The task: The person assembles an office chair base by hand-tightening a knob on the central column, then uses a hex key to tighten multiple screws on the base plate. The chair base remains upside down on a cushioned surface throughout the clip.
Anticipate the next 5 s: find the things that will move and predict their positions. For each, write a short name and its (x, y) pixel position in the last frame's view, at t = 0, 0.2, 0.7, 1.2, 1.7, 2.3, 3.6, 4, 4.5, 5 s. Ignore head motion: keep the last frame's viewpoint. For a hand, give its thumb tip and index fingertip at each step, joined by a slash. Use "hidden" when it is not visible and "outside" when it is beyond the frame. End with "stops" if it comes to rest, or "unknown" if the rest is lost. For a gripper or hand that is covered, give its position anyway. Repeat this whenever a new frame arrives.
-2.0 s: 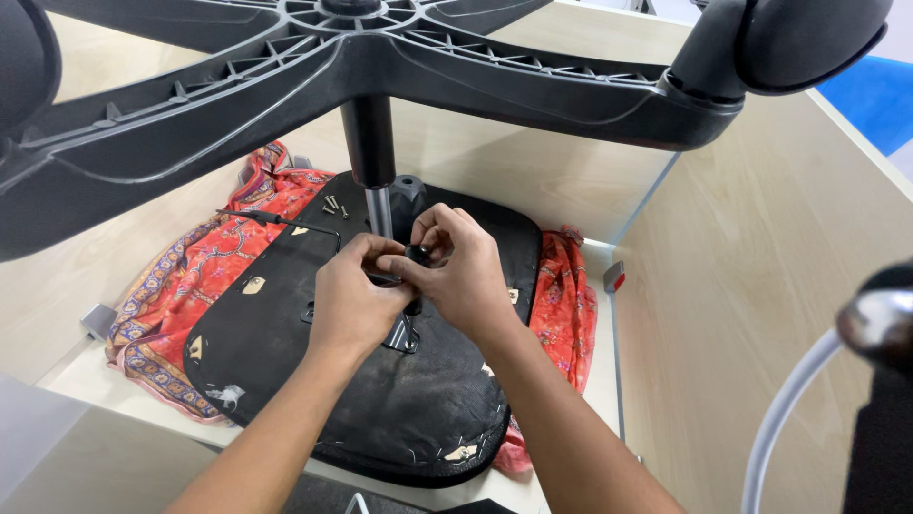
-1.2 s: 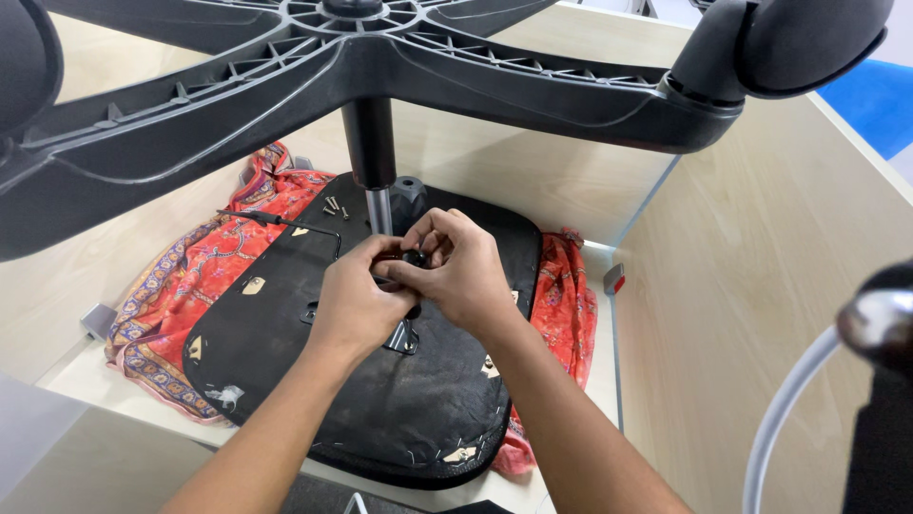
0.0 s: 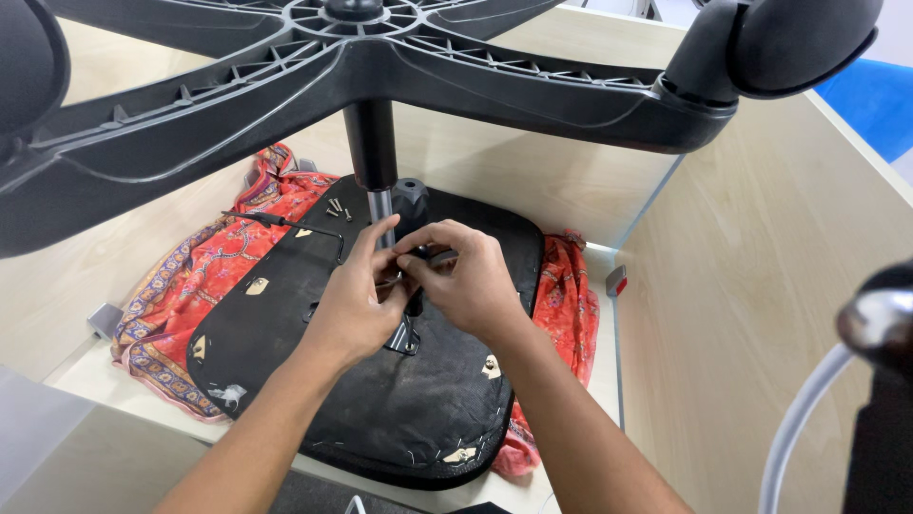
black-handled screwdriver: (414, 267) (416, 267) (405, 266) (412, 269) (407, 271) (408, 280) (351, 293) (254, 267) (191, 247) (146, 242)
left hand: (412, 286)/(400, 218) (413, 295)/(404, 259) (410, 284)/(404, 243) (412, 286)/(393, 259) (408, 290)/(402, 249) (416, 294)/(388, 256) (320, 298)/(313, 280) (226, 288)/(238, 254) (178, 280)/(183, 235) (148, 250)/(148, 226)
right hand: (396, 260)/(398, 245) (391, 274)/(423, 257) (381, 275)/(411, 251) (392, 260)/(397, 243) (396, 272)/(394, 241) (396, 273)/(396, 258) (370, 313)/(363, 274) (236, 256)/(224, 249) (175, 217)/(175, 214) (328, 233)/(336, 227)

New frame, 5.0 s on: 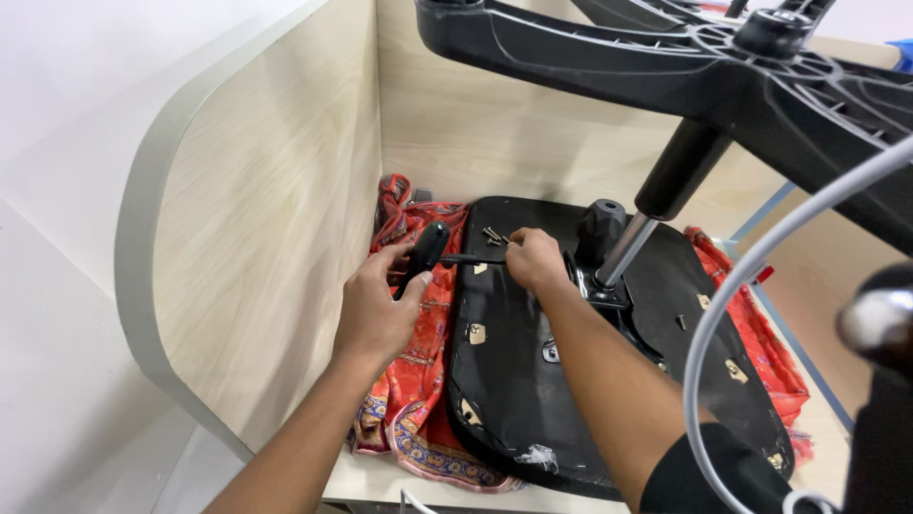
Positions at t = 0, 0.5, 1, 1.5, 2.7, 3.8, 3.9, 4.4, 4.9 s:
black-handled screwdriver: (417, 266) (414, 253) (417, 253) (443, 278) (483, 354) (476, 302) (480, 303) (513, 316) (552, 287)
black five-star chair base with casters: (756, 79) (756, 79) (756, 79) (756, 79) (756, 79) (750, 90) (742, 94) stops
small metal screw: hidden hidden (524, 244) (528, 293) (517, 355) (524, 358) stops
left hand: (426, 275)/(411, 247) (416, 270)/(407, 247) (417, 270)/(410, 244) (445, 290)/(435, 281) (500, 373)/(506, 361) (502, 306)/(499, 292) (506, 310)/(503, 294) (509, 299)/(525, 293) (523, 310)/(524, 286)
right hand: (515, 248)/(513, 241) (515, 245)/(510, 234) (535, 246)/(534, 240) (538, 300)/(539, 304) (520, 360)/(532, 357) (896, 187)/(823, 200) outside/(833, 211) (821, 235)/(788, 230) (554, 286)/(569, 246)

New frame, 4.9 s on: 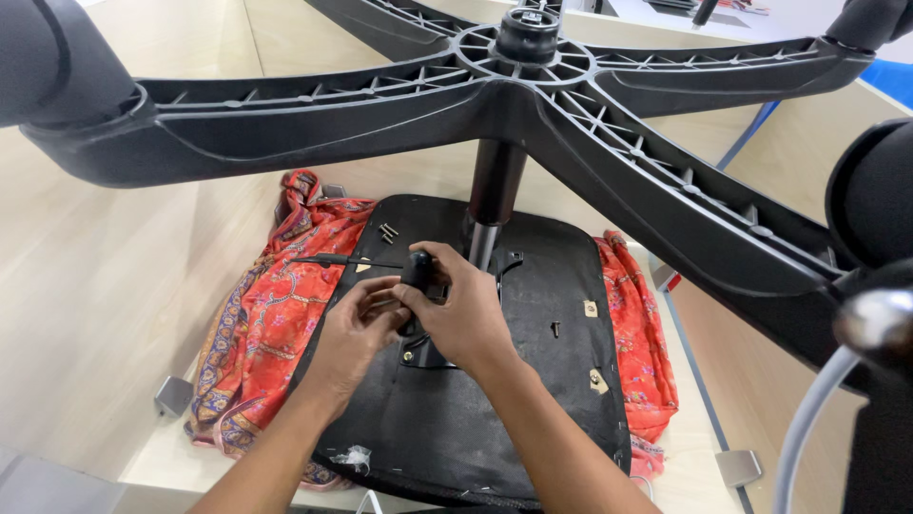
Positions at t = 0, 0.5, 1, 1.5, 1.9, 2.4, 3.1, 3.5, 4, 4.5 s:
left hand: (393, 315)/(397, 290) (405, 359)/(406, 347) (405, 358)/(403, 348) (387, 317)/(400, 290) (408, 313)/(403, 275) (423, 324)/(403, 285) (414, 298)/(395, 235) (409, 306)/(397, 252) (405, 311)/(393, 257) (406, 300)/(387, 232)
right hand: (399, 291)/(416, 248) (406, 279)/(422, 242) (403, 291)/(416, 254) (398, 300)/(404, 252) (403, 290)/(395, 250) (392, 291)/(390, 262) (387, 276)/(382, 246) (389, 280)/(388, 247) (385, 285)/(376, 269) (393, 287)/(388, 259)

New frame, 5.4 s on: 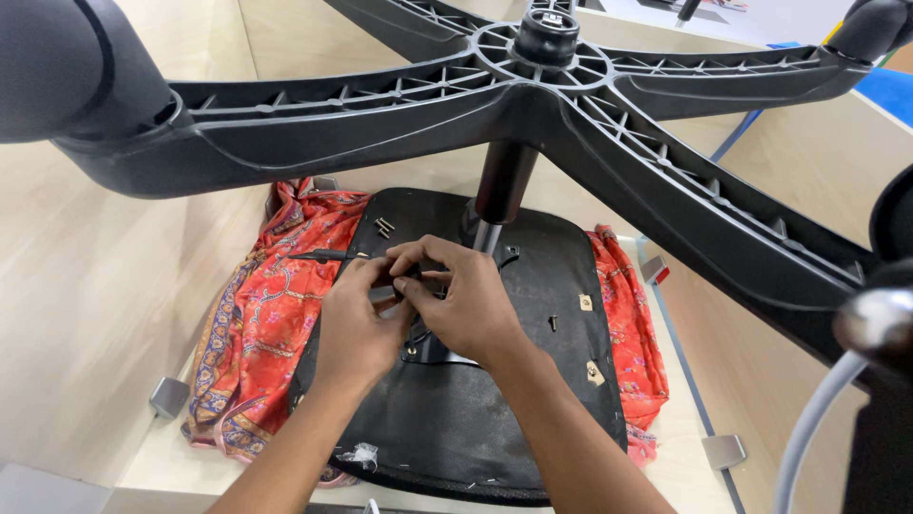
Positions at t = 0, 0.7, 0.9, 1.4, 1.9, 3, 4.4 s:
left hand: (413, 292)/(406, 264) (430, 307)/(407, 253) (428, 299)/(398, 245) (415, 297)/(390, 249) (410, 305)/(407, 273) (421, 302)/(406, 278) (407, 298)/(394, 247)
right hand: (395, 283)/(399, 269) (396, 286)/(406, 266) (404, 275)/(411, 259) (406, 300)/(408, 262) (393, 300)/(403, 271) (403, 286)/(423, 268) (382, 294)/(397, 275)

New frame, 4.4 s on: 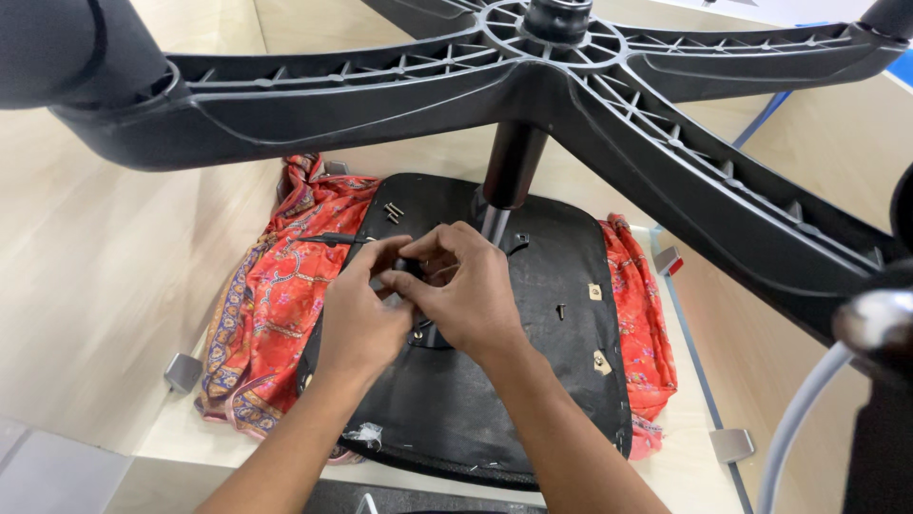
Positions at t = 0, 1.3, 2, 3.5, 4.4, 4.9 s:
black-handled screwdriver: (411, 273) (418, 276) (414, 272) (430, 277) (420, 269) (417, 278)
left hand: (416, 282)/(404, 232) (421, 283)/(379, 215) (414, 285)/(404, 252) (434, 291)/(420, 264) (425, 283)/(408, 245) (416, 300)/(414, 253)
right hand: (392, 277)/(407, 259) (409, 268)/(403, 242) (393, 278)/(418, 258) (402, 283)/(424, 265) (407, 273)/(424, 258) (396, 284)/(408, 261)

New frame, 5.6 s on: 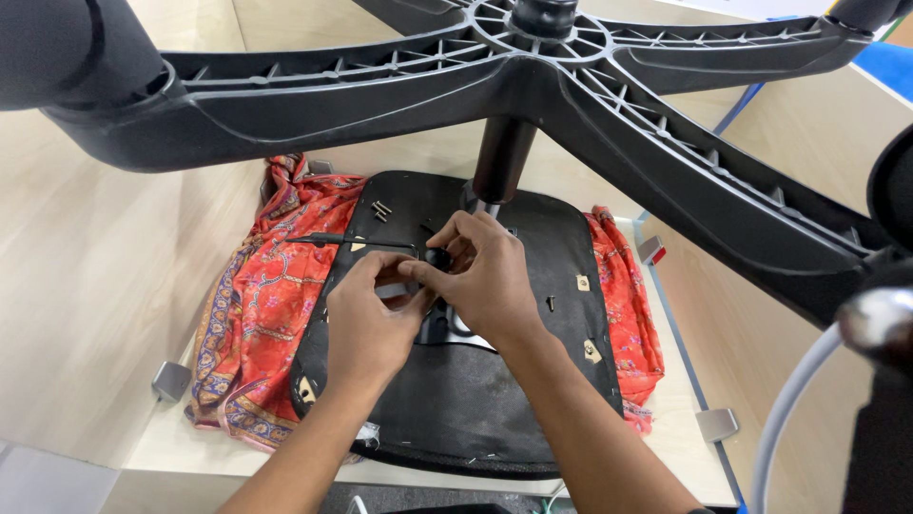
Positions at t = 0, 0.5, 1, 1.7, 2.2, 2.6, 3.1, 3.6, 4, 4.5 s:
black-handled screwdriver: (435, 266) (414, 270) (412, 270) (410, 273) (407, 266) stops
left hand: (430, 289)/(410, 266) (421, 280)/(397, 267) (415, 275)/(393, 261) (423, 272)/(388, 254) (421, 278)/(387, 243) (413, 278)/(377, 234) (407, 277)/(388, 253) (403, 271)/(378, 252) (418, 271)/(374, 239) (410, 267)/(375, 241)
right hand: (405, 270)/(433, 251) (409, 269)/(407, 249) (402, 270)/(389, 253) (399, 272)/(387, 253) (399, 275)/(393, 242) (401, 274)/(389, 252) (391, 274)/(384, 254) (387, 274)/(385, 252) (396, 272)/(385, 252) (390, 263)/(383, 244)

